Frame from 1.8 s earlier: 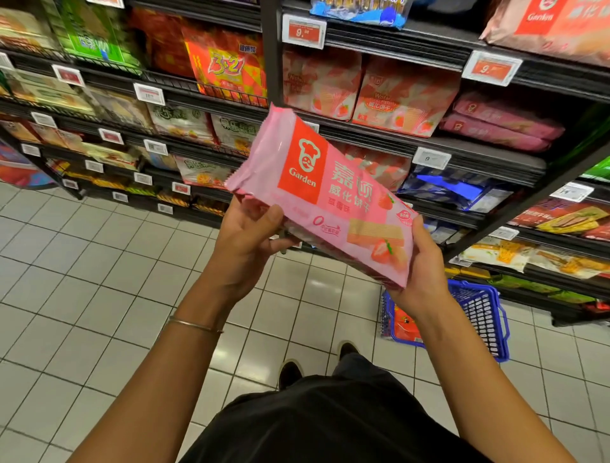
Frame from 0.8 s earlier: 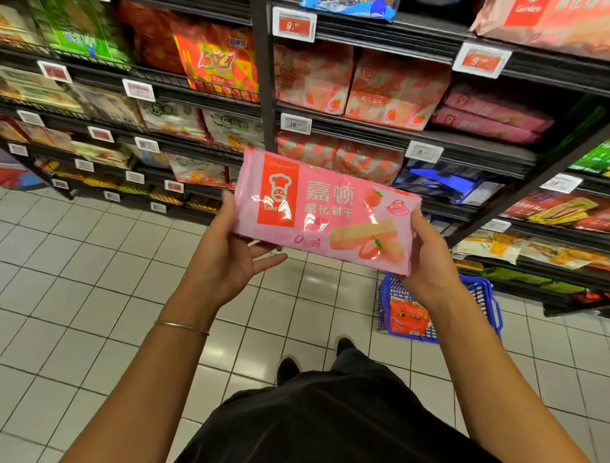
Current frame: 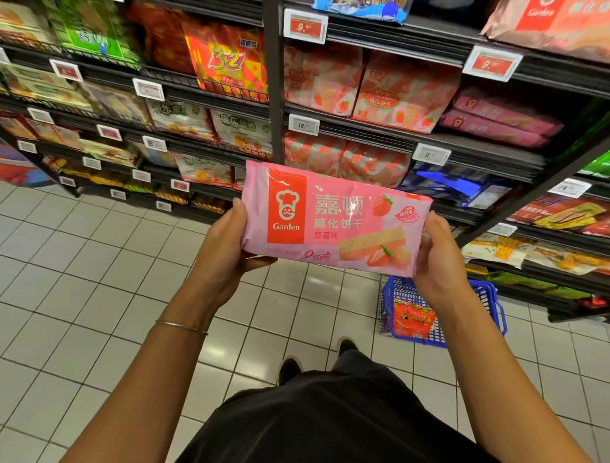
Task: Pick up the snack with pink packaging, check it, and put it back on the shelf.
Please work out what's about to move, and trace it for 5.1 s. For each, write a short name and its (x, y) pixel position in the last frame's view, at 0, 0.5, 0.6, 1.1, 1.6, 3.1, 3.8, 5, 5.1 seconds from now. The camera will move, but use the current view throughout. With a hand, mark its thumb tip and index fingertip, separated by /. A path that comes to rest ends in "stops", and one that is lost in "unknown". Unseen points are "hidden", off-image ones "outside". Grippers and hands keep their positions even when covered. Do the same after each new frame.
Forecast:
pink Garden strawberry wafer pack: (334, 218) (330, 218) (329, 218) (329, 219) (321, 214) (316, 221) (339, 227) (483, 176) (492, 182)
left hand: (242, 200)/(264, 198) (237, 202)/(260, 200) (235, 202)/(257, 202) (233, 201)/(257, 202) (224, 196)/(244, 194) (234, 192)/(263, 194) (286, 230)/(292, 204) (492, 166)/(480, 172) (508, 165)/(492, 174)
right hand: (423, 212)/(412, 216) (426, 207)/(401, 209) (428, 202)/(411, 208) (419, 210)/(417, 216) (411, 204)/(402, 207) (399, 208)/(375, 215) (411, 221)/(414, 217) (516, 183)/(487, 193) (519, 198)/(501, 204)

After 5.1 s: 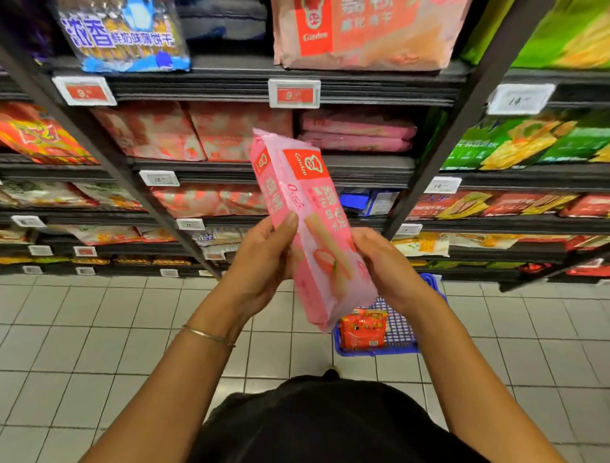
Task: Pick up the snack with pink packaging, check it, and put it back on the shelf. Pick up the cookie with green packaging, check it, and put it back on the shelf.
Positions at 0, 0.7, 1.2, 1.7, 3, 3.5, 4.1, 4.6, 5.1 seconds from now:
pink Garden strawberry wafer pack: (312, 227) (339, 221) (338, 165) (354, 154) (358, 140) (357, 140) (364, 143) stops
green Pacific cracker pack: (508, 143) (508, 143) (508, 143) (508, 143) (508, 143) (508, 143) (508, 143) (493, 148) (490, 151)
left hand: (299, 219)/(309, 219) (308, 164)/(322, 190) (316, 154)/(310, 142) (308, 170)/(294, 160) (310, 135)/(304, 142) (308, 148)/(299, 143) (467, 174)/(455, 168) (483, 147)/(459, 156) (491, 147)/(461, 164)
right hand: (350, 235)/(340, 241) (365, 239)/(356, 247) (385, 194)/(382, 193) (399, 170)/(417, 141) (391, 154)/(402, 134) (403, 164)/(406, 157) (558, 161)/(565, 150) (558, 145)/(585, 128) (553, 151)/(584, 134)

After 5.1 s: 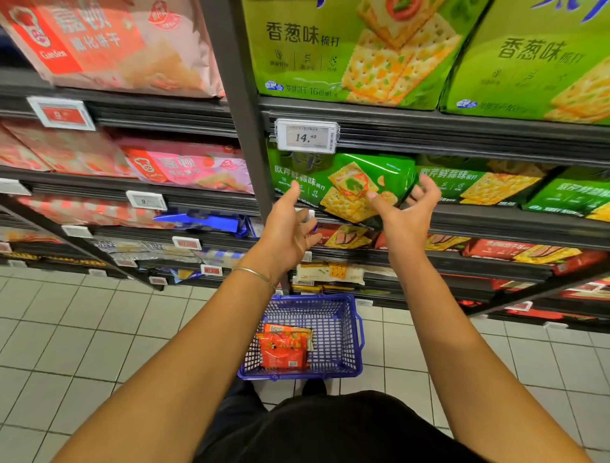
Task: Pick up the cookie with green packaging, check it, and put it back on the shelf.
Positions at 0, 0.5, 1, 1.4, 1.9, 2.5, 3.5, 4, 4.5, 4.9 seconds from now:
green Pacific cracker pack: (343, 183) (357, 211) (361, 265) (326, 292) (298, 314) (305, 309) (303, 302) (307, 312) (305, 321) (305, 309)
left hand: (301, 184)/(297, 197) (291, 199)/(304, 213) (275, 226)/(298, 236) (261, 260)/(278, 269) (213, 279)/(250, 292) (217, 284)/(238, 293) (201, 277)/(205, 288) (210, 284)/(212, 292) (222, 272)/(256, 288) (239, 282)/(254, 274)
right hand: (369, 193)/(415, 176) (387, 203)/(407, 198) (429, 254)/(410, 252) (401, 254)/(374, 258) (383, 278)/(365, 280) (391, 283)/(371, 287) (398, 278)/(384, 289) (384, 282)/(371, 286) (376, 291)/(364, 279) (382, 284)/(367, 275)

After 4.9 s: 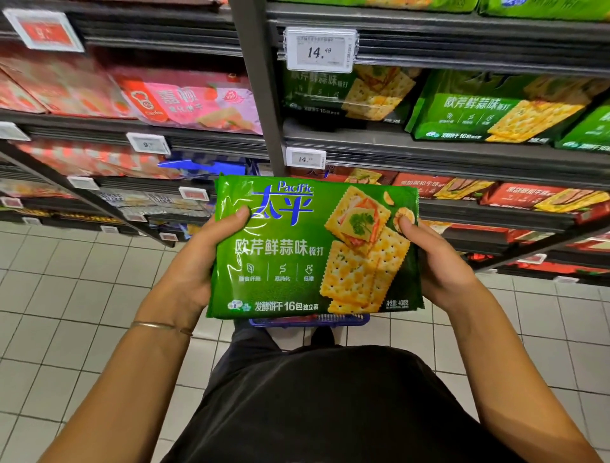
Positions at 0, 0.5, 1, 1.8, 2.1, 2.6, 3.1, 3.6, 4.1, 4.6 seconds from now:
green Pacific cracker pack: (316, 247) (300, 201) (357, 176) (332, 209) (339, 205) (323, 209) (317, 196) (349, 201) (327, 210) (323, 214)
left hand: (249, 215)/(263, 211) (240, 204)/(264, 194) (254, 208)/(265, 197) (280, 195)/(290, 207) (302, 201)/(301, 202) (284, 167)/(328, 187) (305, 178)/(324, 178) (302, 183)/(296, 168) (290, 201)/(303, 200) (290, 215)/(294, 198)
right hand: (399, 219)/(381, 214) (427, 203)/(363, 212) (386, 218)/(396, 180) (377, 213)/(373, 187) (379, 206)/(374, 189) (364, 202)/(339, 204) (348, 184)/(333, 187) (376, 182)/(327, 185) (387, 184)/(351, 185) (366, 199)/(354, 191)

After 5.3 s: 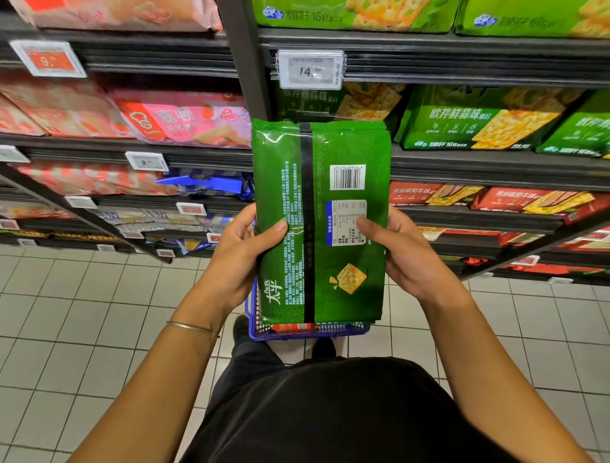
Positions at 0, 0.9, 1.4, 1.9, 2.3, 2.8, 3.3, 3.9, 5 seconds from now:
green Pacific cracker pack: (320, 222) (317, 238) (318, 230) (281, 219) (315, 224) (300, 227) (303, 234) (294, 223) (344, 210)
left hand: (286, 227)/(286, 206) (289, 237)/(285, 216) (265, 201)/(288, 209) (255, 256)/(271, 268) (274, 227)/(263, 206) (266, 219)/(274, 220) (265, 200)/(279, 212) (209, 205)/(272, 205) (273, 252)/(267, 195)
right hand: (359, 220)/(349, 199) (347, 230)/(340, 214) (352, 214)/(340, 210) (318, 218)/(336, 191) (334, 210)/(314, 209) (336, 222)/(318, 211) (341, 206)/(319, 222) (340, 208)/(321, 210) (400, 206)/(378, 204)

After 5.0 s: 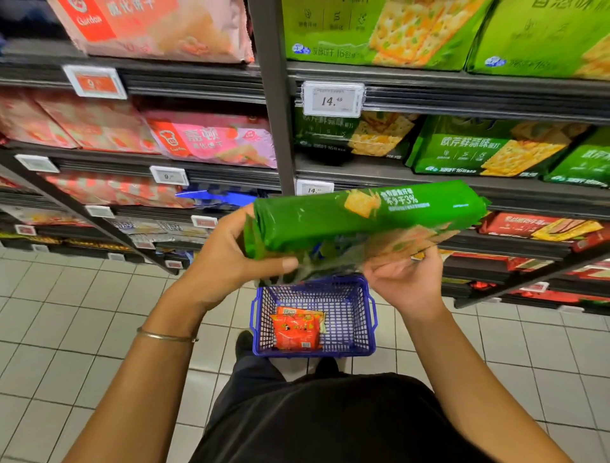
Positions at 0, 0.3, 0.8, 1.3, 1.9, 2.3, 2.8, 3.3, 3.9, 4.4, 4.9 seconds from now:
green Pacific cracker pack: (360, 229) (317, 201) (313, 240) (305, 222) (343, 217) (342, 228) (335, 232) (366, 263) (349, 224) (352, 231) (339, 218)
left hand: (295, 266)/(290, 212) (235, 207)/(255, 205) (246, 242)/(280, 261) (216, 213)/(237, 213) (280, 220)/(280, 189) (321, 174)/(326, 172) (316, 197)/(315, 180) (303, 313)/(340, 241) (273, 260)/(295, 227) (274, 242)/(294, 252) (260, 235)/(303, 268)
right hand: (413, 227)/(392, 225) (434, 196)/(390, 192) (391, 181)/(367, 196) (406, 224)/(381, 200) (407, 208)/(388, 204) (359, 250)/(342, 274) (358, 262)/(343, 274) (392, 229)/(375, 220) (408, 238)/(404, 209) (422, 190)/(406, 171) (424, 179)/(397, 203)

